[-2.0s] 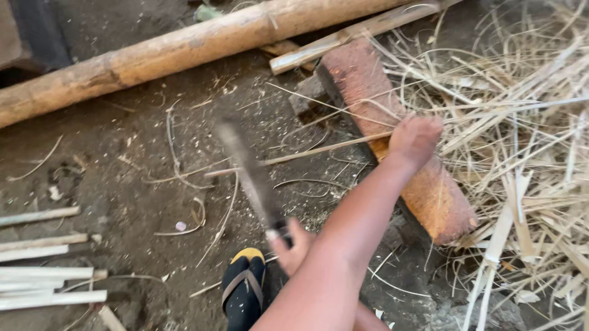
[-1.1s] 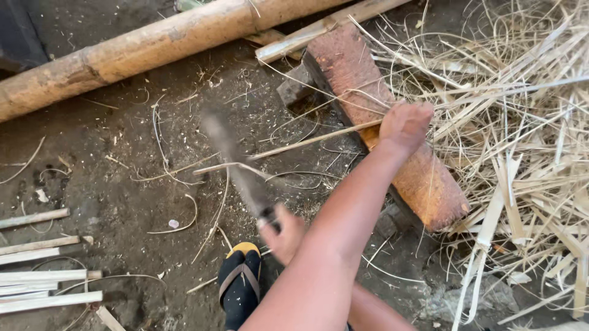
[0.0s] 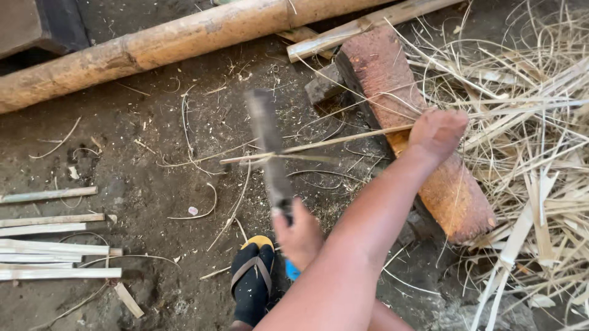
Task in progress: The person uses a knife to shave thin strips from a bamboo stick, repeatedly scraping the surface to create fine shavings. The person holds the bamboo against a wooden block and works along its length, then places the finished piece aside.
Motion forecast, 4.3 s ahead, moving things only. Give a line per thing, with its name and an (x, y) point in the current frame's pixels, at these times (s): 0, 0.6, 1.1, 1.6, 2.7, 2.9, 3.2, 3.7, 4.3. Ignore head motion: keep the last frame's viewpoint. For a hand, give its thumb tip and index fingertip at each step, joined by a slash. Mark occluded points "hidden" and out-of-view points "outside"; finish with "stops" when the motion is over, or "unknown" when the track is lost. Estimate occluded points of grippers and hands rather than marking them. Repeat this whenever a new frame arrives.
machete with blue-tipped handle: (273, 165) (254, 166) (390, 130) (351, 132) (360, 126) (348, 129) (392, 119) (238, 159) (375, 169)
long flat bamboo slat: (428, 124) (432, 117) (435, 117) (430, 118) (436, 114) (438, 111) (437, 109) (433, 109) (461, 124)
left hand: (455, 118)/(453, 133) (458, 120)/(469, 98) (453, 119)/(453, 122) (455, 122)/(456, 124) (457, 119)/(465, 121) (457, 120)/(461, 121) (458, 112)/(460, 118) (465, 107)/(460, 122) (385, 131)/(390, 113)
right hand: (276, 204)/(284, 206) (272, 223)/(284, 219) (364, 186)/(365, 187) (323, 183)/(326, 188) (323, 188)/(330, 192) (326, 188)/(336, 190) (327, 184)/(337, 185) (260, 199)/(269, 200) (351, 210)/(358, 211)

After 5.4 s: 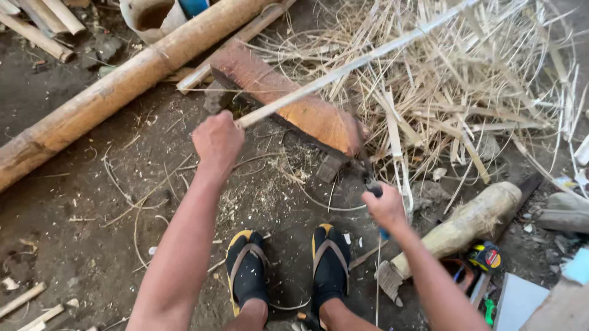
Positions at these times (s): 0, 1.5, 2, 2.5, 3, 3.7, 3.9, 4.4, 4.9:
machete with blue-tipped handle: (364, 156) (371, 147) (339, 163) (334, 151) (320, 165) (354, 142) (287, 188) (302, 172) (311, 165)
long flat bamboo slat: (354, 64) (323, 67) (334, 84) (352, 101) (347, 113) (339, 124) (349, 115) (338, 124) (330, 131)
left hand: (235, 123)/(227, 128) (231, 119)/(223, 121) (239, 139)/(233, 147) (263, 177)/(256, 183) (244, 201)/(237, 206) (213, 221)/(208, 229) (234, 208)/(229, 214) (220, 215)/(215, 222) (250, 191)/(246, 200)
right hand: (369, 201)/(370, 203) (347, 191)/(341, 198) (339, 186)/(328, 197) (329, 194)/(344, 195) (333, 200)/(350, 203) (353, 176)/(368, 184) (321, 211)/(336, 208) (330, 199)/(345, 195) (333, 197)/(348, 192)

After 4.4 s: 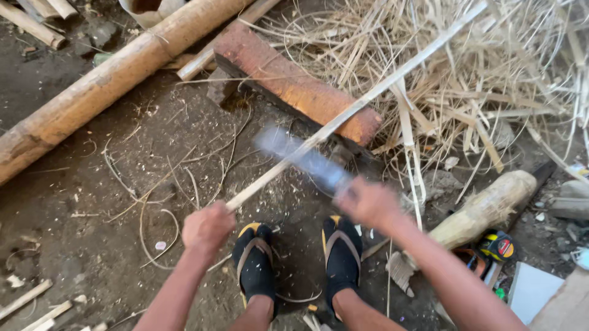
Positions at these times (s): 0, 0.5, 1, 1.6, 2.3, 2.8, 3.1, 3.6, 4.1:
machete with blue-tipped handle: (313, 164) (321, 155) (349, 141) (331, 136) (387, 115) (369, 128) (354, 133) (362, 129) (355, 132)
long flat bamboo slat: (350, 112) (341, 120) (318, 135) (313, 139) (274, 168) (287, 165) (271, 172) stops
long bent bamboo shaving: hidden hidden hidden hidden (272, 143) (234, 216) (226, 214) (228, 179) (229, 184)
left hand: (229, 209)/(223, 216) (259, 184)/(255, 193) (229, 205)/(225, 209) (276, 180)/(265, 181) (202, 226)/(197, 232) (244, 199)/(242, 203) (231, 206)/(229, 210) (218, 222)/(212, 228) (238, 197)/(234, 204)
right hand: (342, 191)/(357, 186) (346, 189)/(360, 183) (356, 175)/(372, 176) (352, 169)/(365, 175) (386, 152)/(399, 159) (372, 166)/(388, 168) (362, 171)/(377, 169) (366, 170)/(382, 170) (355, 178)/(374, 175)

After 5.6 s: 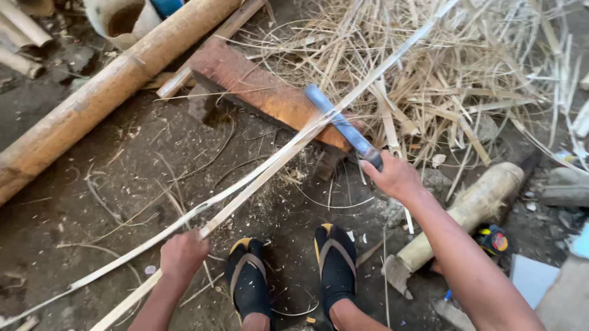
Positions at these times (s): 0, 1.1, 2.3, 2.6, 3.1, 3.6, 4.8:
machete with blue-tipped handle: (347, 131) (344, 125) (297, 193) (320, 162) (298, 194) (339, 141) (347, 126)
long flat bamboo slat: (253, 187) (238, 199) (233, 206) (241, 200) (227, 210) (219, 220) (219, 217)
bunch of long bamboo shavings: hidden hidden (278, 190) (295, 195) (266, 201) (269, 209) (285, 202)
long bent bamboo shaving: (161, 237) (98, 220) stops
left hand: (202, 238)/(195, 243) (203, 232)/(199, 238) (218, 220)/(215, 223) (224, 220)/(216, 225) (206, 232)/(202, 236) (188, 251)/(185, 252) (235, 217)/(224, 221)
right hand: (356, 167)/(374, 165) (349, 169)/(366, 174) (336, 206)/(352, 192) (343, 190)/(358, 190) (334, 203)/(353, 196) (348, 181)/(364, 178) (355, 164)/(368, 172)

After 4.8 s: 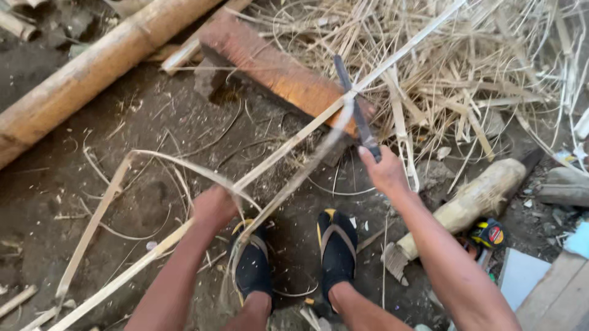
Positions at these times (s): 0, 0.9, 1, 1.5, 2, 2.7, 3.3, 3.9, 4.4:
machete with blue-tipped handle: (358, 112) (355, 122) (326, 140) (295, 180) (298, 177) (379, 114) (299, 178) (372, 124) (361, 123)
long flat bamboo slat: (221, 198) (214, 203) (218, 203) (211, 208) (214, 200) (208, 211) (214, 209) (195, 226) (190, 218)
bunch of long bamboo shavings: (290, 186) (270, 182) (274, 181) (292, 170) (289, 162) (305, 171) (299, 163) (300, 149) (293, 145)
left hand: (237, 198)/(226, 201) (213, 214)/(204, 211) (236, 192)/(229, 192) (215, 204)/(215, 200) (241, 184)/(235, 191) (205, 222)/(197, 217) (232, 206)/(231, 196) (191, 228)/(187, 223) (209, 210)/(204, 213)
right hand: (363, 151)/(374, 160) (361, 161)/(378, 163) (350, 173)/(369, 173) (336, 199)/(349, 192) (337, 192)/(356, 185) (377, 154)/(388, 156) (339, 198)/(357, 189) (370, 160)/(387, 163) (365, 164)/(386, 162)

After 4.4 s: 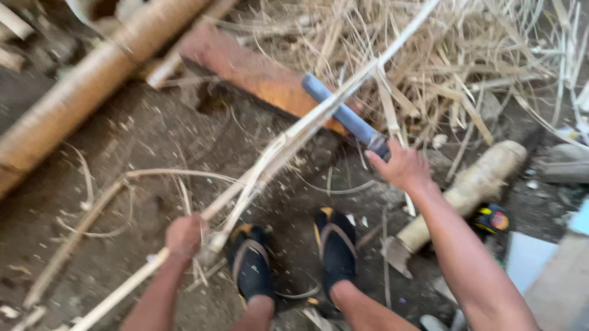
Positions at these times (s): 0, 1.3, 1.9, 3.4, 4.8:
machete with blue-tipped handle: (350, 120) (405, 93) (349, 140) (342, 163) (363, 149)
long flat bamboo slat: (189, 230) (166, 227) (158, 234) stops
bunch of long bamboo shavings: (285, 147) (270, 146) (255, 138) (445, 42) (445, 42)
long bent bamboo shaving: (97, 210) (97, 210) (97, 210) (138, 215) (337, 81)
left hand: (208, 219)/(204, 223) (164, 237)/(155, 238) (221, 164)/(222, 156) (255, 123)/(245, 95) (304, 137)/(308, 127)
right hand: (357, 161)/(379, 157) (398, 133)/(409, 156) (352, 177)/(361, 194) (347, 200)/(348, 211) (358, 200)/(353, 201)

